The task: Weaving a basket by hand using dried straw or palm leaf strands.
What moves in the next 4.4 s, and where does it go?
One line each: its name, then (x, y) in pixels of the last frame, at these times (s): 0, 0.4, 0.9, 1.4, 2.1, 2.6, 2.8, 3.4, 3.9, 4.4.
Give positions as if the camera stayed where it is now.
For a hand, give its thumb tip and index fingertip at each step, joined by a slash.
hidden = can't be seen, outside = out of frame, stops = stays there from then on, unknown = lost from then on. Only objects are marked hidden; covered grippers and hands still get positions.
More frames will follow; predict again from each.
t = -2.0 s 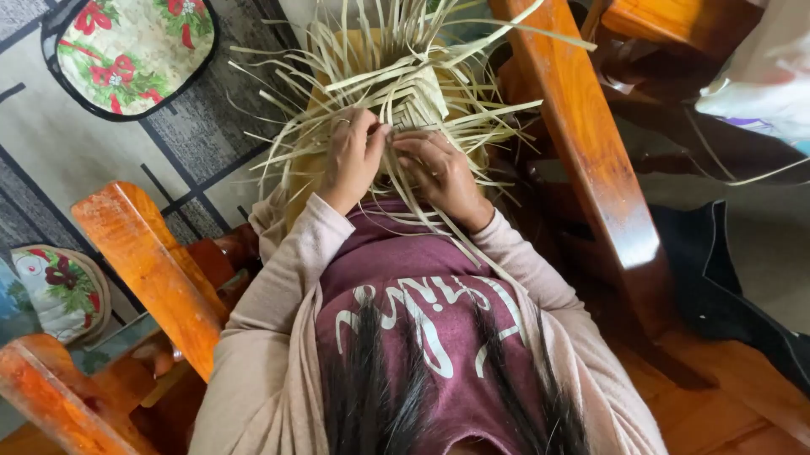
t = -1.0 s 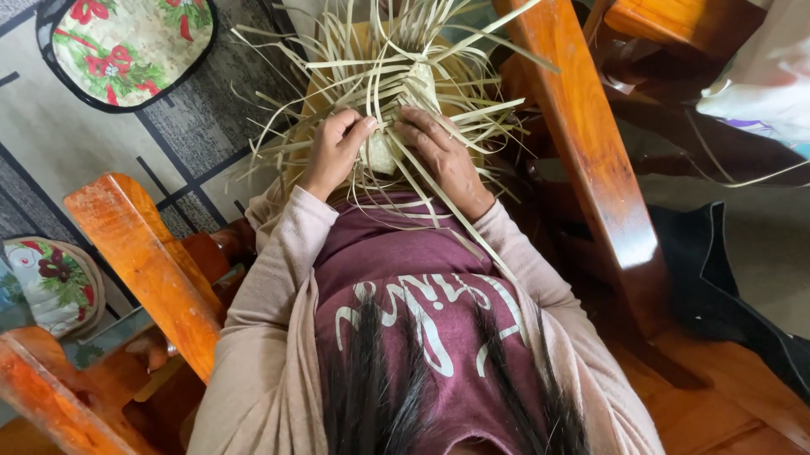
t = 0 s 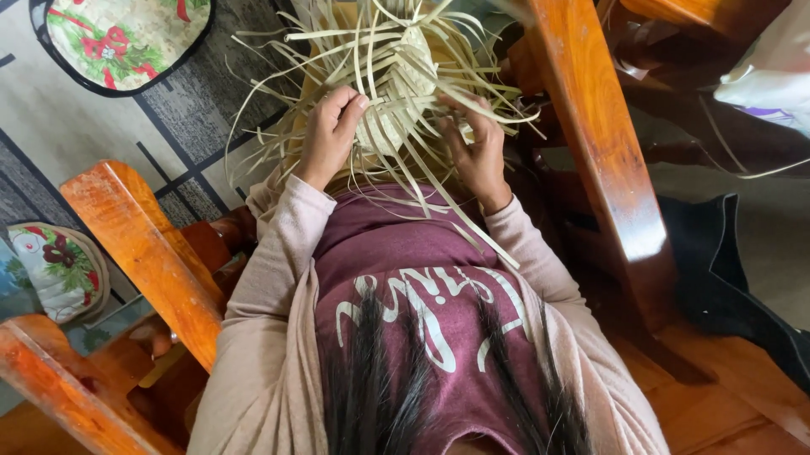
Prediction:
left hand: (365, 99)/(364, 115) (365, 99)/(367, 115) (375, 107)/(373, 120) (387, 112)/(385, 125) stops
right hand: (438, 119)/(438, 100) (434, 117)/(441, 101) (428, 126)/(446, 96) (412, 153)/(442, 96) (428, 142)/(444, 91) (429, 142)/(454, 83) (430, 141)/(451, 81) (434, 140)/(447, 92) (424, 143)/(441, 125) (427, 145)/(440, 118)

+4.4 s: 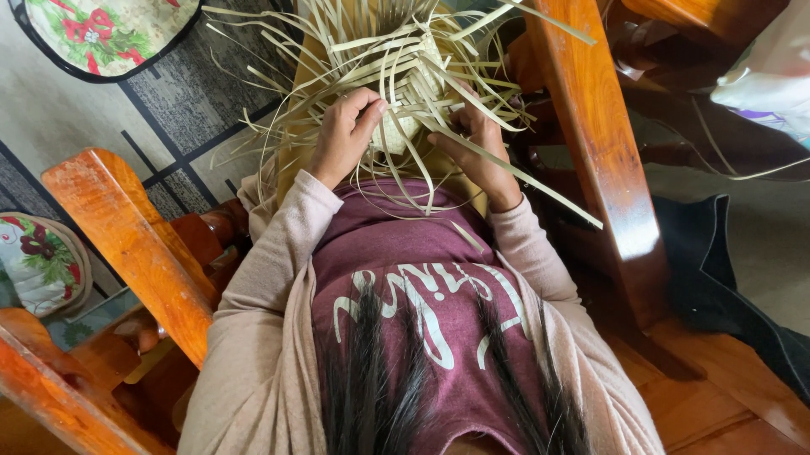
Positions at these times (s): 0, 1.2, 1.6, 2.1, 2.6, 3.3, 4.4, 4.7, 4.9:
left hand: (386, 102)/(384, 114) (386, 97)/(385, 109) (379, 95)/(380, 105) (380, 105)/(379, 108) (372, 121)/(385, 98) (373, 107)/(371, 122) (380, 113)/(380, 119) stops
right hand: (428, 140)/(442, 113) (426, 139)/(448, 88) (431, 143)/(449, 94) (534, 172)/(547, 130) (423, 131)/(412, 120) (387, 108)/(385, 107) (410, 150)/(393, 151) (384, 151)/(388, 143) (404, 133)/(396, 126)

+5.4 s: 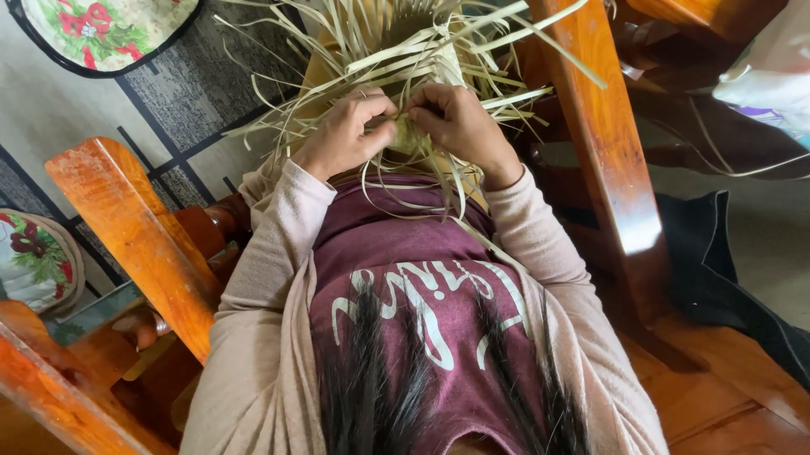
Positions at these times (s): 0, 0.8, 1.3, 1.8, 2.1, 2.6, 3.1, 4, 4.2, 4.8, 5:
partly woven straw basket: (414, 70) (410, 68) (416, 69) (416, 71) (418, 71) (417, 69) (465, 62) (430, 73) (420, 72) (427, 81) (422, 88)
left hand: (396, 127)/(392, 131) (397, 112)/(398, 117) (399, 124)/(398, 128) (398, 118)/(400, 121) (409, 132)/(398, 129) (416, 114)/(410, 128) (428, 116)/(430, 122) (420, 126)/(419, 126) (416, 118)/(408, 126) (422, 125)/(419, 128) (420, 134)/(410, 135)
right hand: (410, 113)/(405, 116) (419, 129)/(400, 117) (406, 113)/(408, 107) (407, 130)/(396, 127) (421, 108)/(408, 105) (416, 107)/(414, 103) (448, 119)/(444, 119) (433, 111)/(432, 99) (447, 127)/(449, 124) (445, 136)/(445, 132) (439, 145)/(436, 138)

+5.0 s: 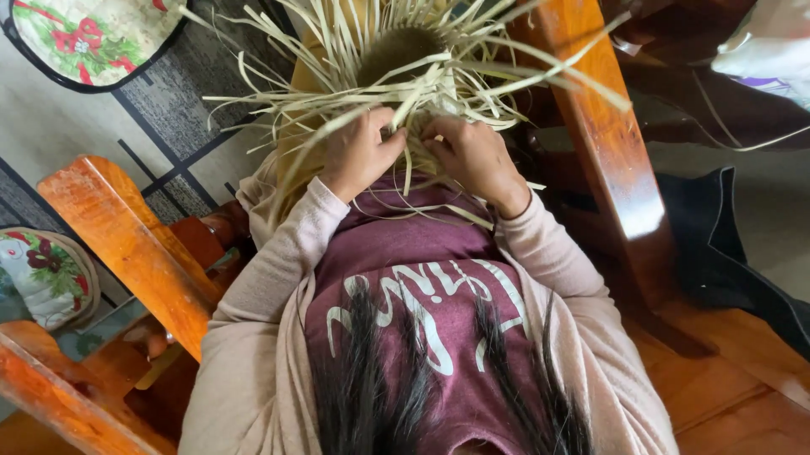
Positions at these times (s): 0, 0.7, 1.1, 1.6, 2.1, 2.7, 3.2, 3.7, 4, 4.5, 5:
partly woven straw basket: (408, 86) (406, 82) (396, 75) (390, 65) (390, 56) (387, 58) (381, 63) (388, 68) (391, 58) (393, 64) (388, 68)
left hand: (409, 133)/(399, 135) (408, 128)/(400, 125) (398, 129)/(393, 122) (389, 115)/(380, 112) (388, 104)/(387, 98) (388, 108)/(375, 89) (368, 69)/(364, 81) (170, 278)/(128, 241) (374, 90)/(371, 82) (376, 108)/(376, 108) (373, 122)/(375, 119)
right hand: (429, 143)/(426, 136) (418, 170)/(416, 169) (404, 110)/(405, 116) (409, 134)/(415, 131) (400, 96)/(400, 82) (397, 111)/(399, 103) (395, 109)/(385, 97) (397, 114)/(387, 83) (398, 115)/(386, 88) (409, 104)/(389, 95) (383, 120)/(383, 123)

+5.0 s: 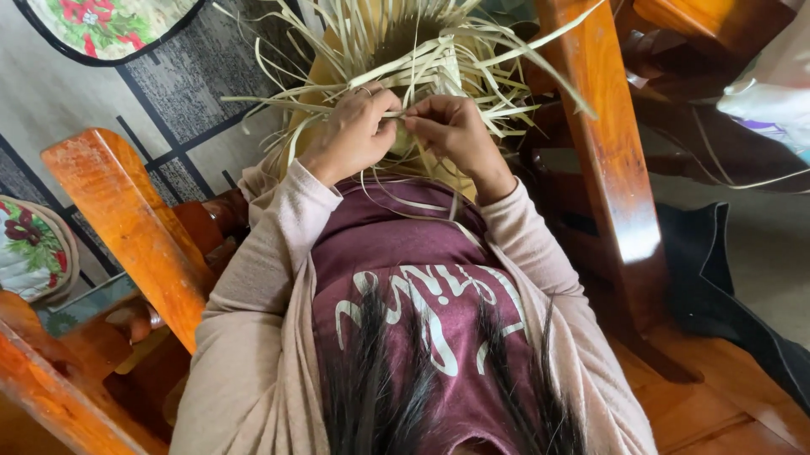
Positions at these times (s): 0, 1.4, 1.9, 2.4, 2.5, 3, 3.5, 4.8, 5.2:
left hand: (392, 124)/(395, 121) (403, 112)/(401, 120) (402, 113)/(404, 122) (401, 115)/(401, 118) (406, 120)/(406, 126) (405, 118)/(412, 114) (405, 124)/(401, 127) (414, 123)/(415, 116) (427, 123)/(422, 123)
right hand: (406, 123)/(406, 126) (409, 120)/(406, 110) (426, 80)/(409, 99) (416, 119)/(406, 110) (412, 98)/(412, 94) (408, 110)/(411, 100) (405, 108)/(407, 116) (435, 111)/(448, 113) (442, 126)/(435, 115)

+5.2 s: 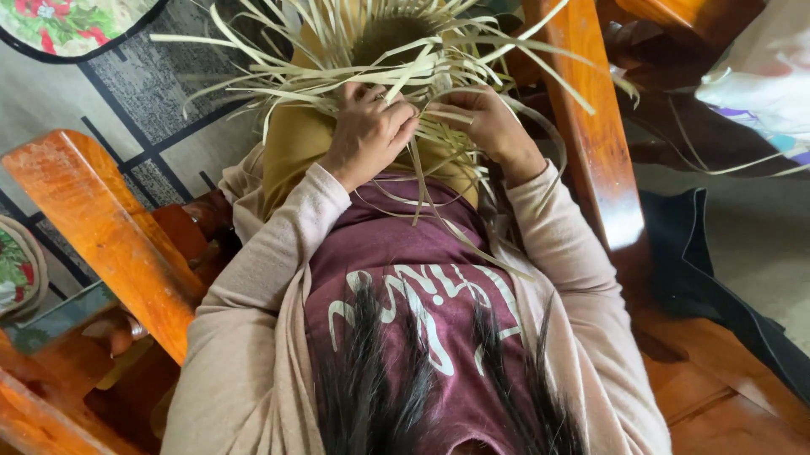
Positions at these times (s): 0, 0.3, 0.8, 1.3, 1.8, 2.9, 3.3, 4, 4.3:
partly woven straw basket: (402, 73) (404, 74) (402, 70) (390, 69) (390, 55) (386, 66) (383, 74) (389, 67) (392, 72)
left hand: (415, 117)/(410, 117) (417, 124)/(415, 117) (392, 95)/(371, 121) (389, 105)/(379, 112) (388, 95)/(384, 93) (375, 69)/(367, 105) (315, 107)/(310, 106) (367, 91)/(362, 97) (372, 103)/(367, 116)
right hand: (431, 120)/(423, 108) (433, 120)/(427, 123) outside/(559, 1) (403, 95)/(396, 90) (410, 98)/(401, 90) (402, 105)/(387, 93) (381, 119)/(378, 113) (385, 120)/(383, 116) (369, 138)/(377, 139)

